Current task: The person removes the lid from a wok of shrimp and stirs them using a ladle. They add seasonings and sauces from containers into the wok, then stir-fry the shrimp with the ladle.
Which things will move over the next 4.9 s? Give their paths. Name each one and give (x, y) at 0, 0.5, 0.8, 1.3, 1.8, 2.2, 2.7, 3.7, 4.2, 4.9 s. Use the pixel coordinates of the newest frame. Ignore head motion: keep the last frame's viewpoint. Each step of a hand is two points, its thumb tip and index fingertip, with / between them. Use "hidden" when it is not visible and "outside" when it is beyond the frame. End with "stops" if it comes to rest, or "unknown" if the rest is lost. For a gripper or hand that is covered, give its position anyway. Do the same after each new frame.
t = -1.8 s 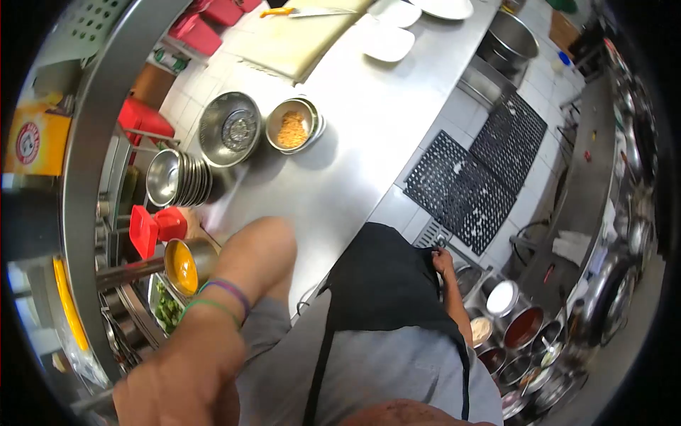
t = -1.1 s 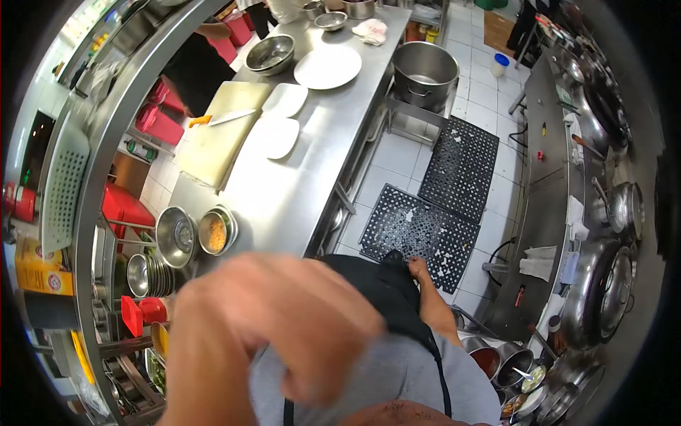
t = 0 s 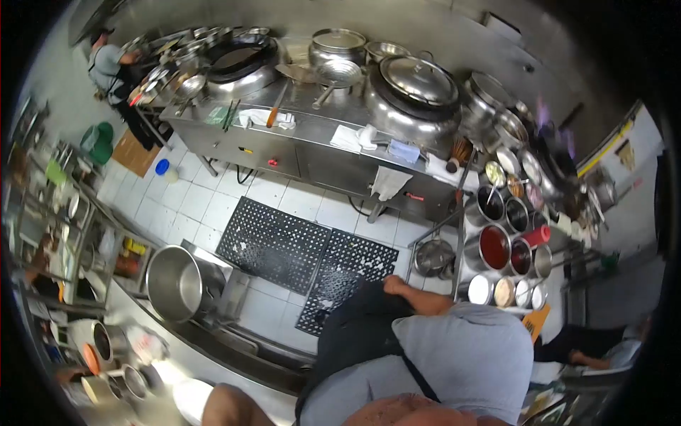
round steel wok lid: (419, 79) (419, 79) (419, 79) (419, 79) (419, 79) (419, 79) (396, 51) (275, 87) (275, 87) (286, 78)
long steel ladle: hidden (466, 171) (466, 171) (466, 171) (466, 171) (466, 171) (466, 171) (466, 171) (468, 172) (453, 99)
left hand: outside (276, 262)/(312, 235) (398, 76)/(434, 69) (373, 11)/(399, 10) outside (429, 74)/(427, 74) (398, 36)/(394, 37) (274, 72)/(269, 75) (272, 71)/(263, 70) (429, 95)/(421, 98)
right hand: (385, 287)/(385, 286) (386, 269)/(387, 271) (393, 253)/(394, 254) (394, 251)/(395, 257) (395, 253)/(396, 256) (403, 244)/(402, 247) (406, 228)/(405, 231) (413, 229)/(412, 229) (451, 195)/(463, 187) (452, 108)/(456, 107)

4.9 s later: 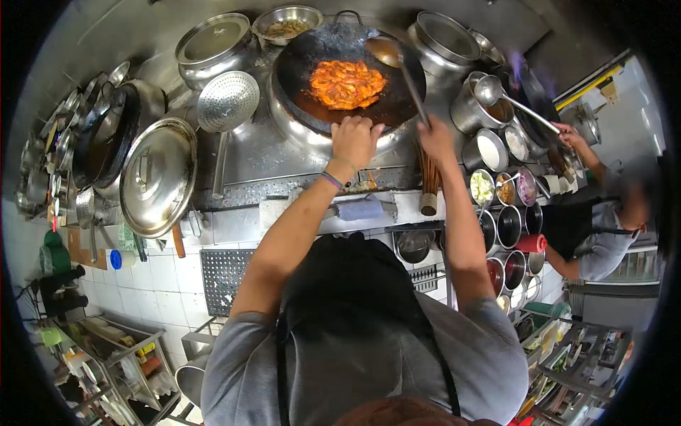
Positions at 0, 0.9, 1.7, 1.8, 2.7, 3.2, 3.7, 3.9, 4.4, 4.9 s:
black wok of shrimp: (349, 81) (354, 94) (346, 86) (348, 85) (349, 85) (350, 85) (354, 98) (352, 90) stops
long steel ladle: (408, 83) (448, 153) (409, 127) (409, 127) (393, 90) (403, 114) (427, 148) (402, 117) (433, 150) (415, 120)
left hand: (381, 128)/(368, 131) (390, 148)/(373, 152) (370, 127)/(355, 133) (371, 128)/(356, 133) (371, 128)/(355, 134) (374, 135)/(359, 140) (380, 142)/(360, 150) (365, 162)/(348, 172) (369, 143)/(351, 149) (360, 151)/(344, 158)
right hand: (419, 125)/(423, 118) (496, 196)/(487, 173) (419, 180)/(425, 161) (411, 169)/(417, 153) (391, 110)/(396, 102) (445, 159)/(439, 134) (474, 191)/(464, 164) (437, 164)/(433, 138) (482, 197)/(473, 170) (436, 184)/(441, 160)

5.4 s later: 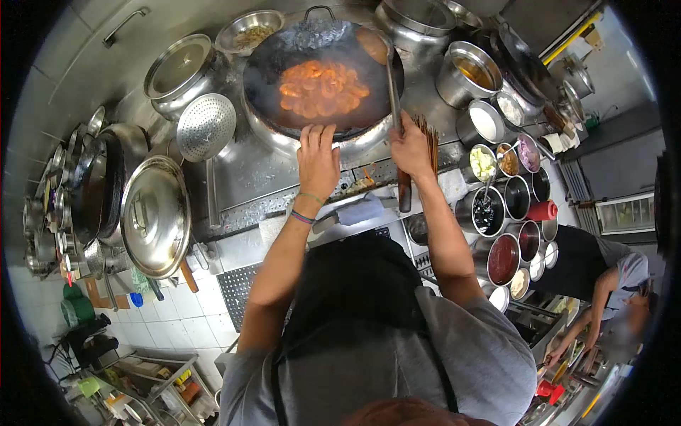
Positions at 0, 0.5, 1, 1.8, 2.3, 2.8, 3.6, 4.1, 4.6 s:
black wok of shrimp: (323, 81) (322, 81) (325, 80) (323, 88) (323, 77) (333, 72) (309, 78) (298, 79) (306, 78)
long steel ladle: (394, 98) (371, 85) (376, 104) (402, 134) (401, 101) (401, 90) (362, 76) (383, 102) (403, 144)
left hand: (336, 149)/(333, 126) (331, 156)/(329, 128) (333, 153)/(331, 129) (356, 142)/(342, 152) (347, 139)/(334, 149) (351, 131)/(344, 130) (343, 139)/(338, 130) (340, 141)/(336, 129) (351, 130)/(341, 134)
right hand: (392, 131)/(402, 111) (374, 110)/(372, 96) (431, 141)/(414, 115) (454, 179)/(440, 148) (430, 172)/(433, 147) (410, 139)/(414, 121) (373, 106)/(375, 88) (410, 156)/(406, 129) (452, 198)/(441, 167)

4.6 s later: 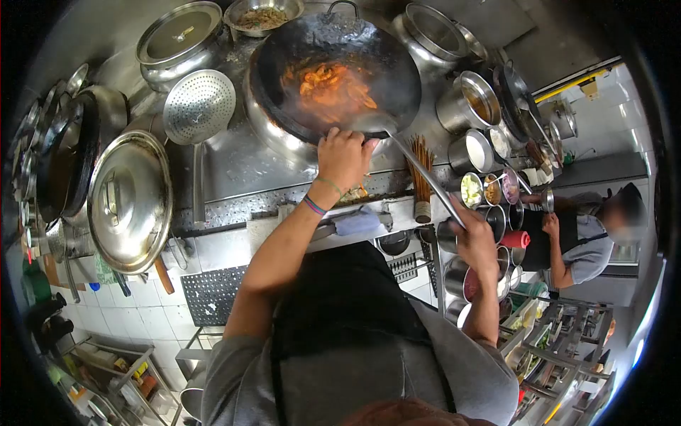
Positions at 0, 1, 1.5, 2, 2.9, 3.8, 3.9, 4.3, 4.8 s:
long steel ladle: (419, 168) (406, 123) (408, 112) (398, 97) (394, 116) (399, 123) (393, 138) (408, 106) (419, 123)
right hand: (456, 226)/(452, 197) (419, 189)/(426, 166) (402, 154)/(412, 135) (397, 132)/(404, 114) (405, 166)/(405, 144) (419, 187)/(418, 163) (413, 191)/(411, 168) (413, 179)/(421, 153) (419, 185)/(425, 164)

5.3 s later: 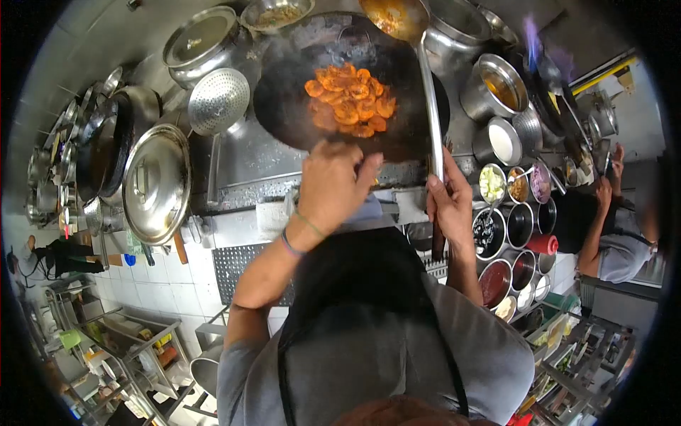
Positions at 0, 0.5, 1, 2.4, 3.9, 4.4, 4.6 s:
black wok of shrimp: (351, 94) (346, 79) (346, 69) (346, 69) (343, 69) stops
long steel ladle: (432, 106) (424, 98) (410, 126) (429, 61) (430, 44) (389, 94) (427, 107)
left hand: (375, 157)/(355, 166) (356, 148)/(340, 157) (345, 99)/(344, 85) (342, 197)/(347, 185) (361, 130)/(356, 130) (357, 132)/(350, 131) (359, 130)/(350, 130)
right hand: (430, 174)/(437, 145) (424, 173)/(431, 147) (416, 196)/(419, 169) (444, 104)/(438, 103) (456, 67)/(453, 69) (440, 131)/(424, 105) (484, 174)/(474, 143)

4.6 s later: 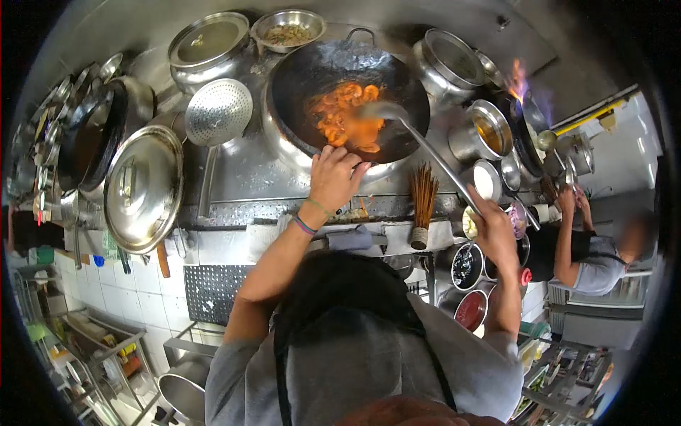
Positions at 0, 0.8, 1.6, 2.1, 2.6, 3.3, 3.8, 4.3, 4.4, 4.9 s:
black wok of shrimp: (349, 102) (352, 113) (351, 104) (352, 104) (351, 102) (353, 118) (350, 106) (351, 103) stops
long steel ladle: (432, 151) (402, 146) (404, 148) (382, 116) (412, 154) (412, 176) (418, 149) (393, 149) (388, 154) (453, 196)
left hand: (367, 166)/(358, 165) (366, 194)/(350, 199) (371, 166)/(355, 170) (370, 166)/(354, 169) (366, 166)/(359, 160) (376, 181)/(357, 187) (364, 177)/(346, 184) (367, 166)/(350, 170) stops
right hand: (476, 215)/(471, 188) (432, 200)/(432, 174) (396, 194)/(408, 173) (384, 152)/(390, 134) (437, 219)/(438, 194) (452, 231)/(446, 202) (440, 223)/(444, 199) (396, 221)/(407, 200) (394, 220)/(405, 199) (428, 250)/(445, 237)

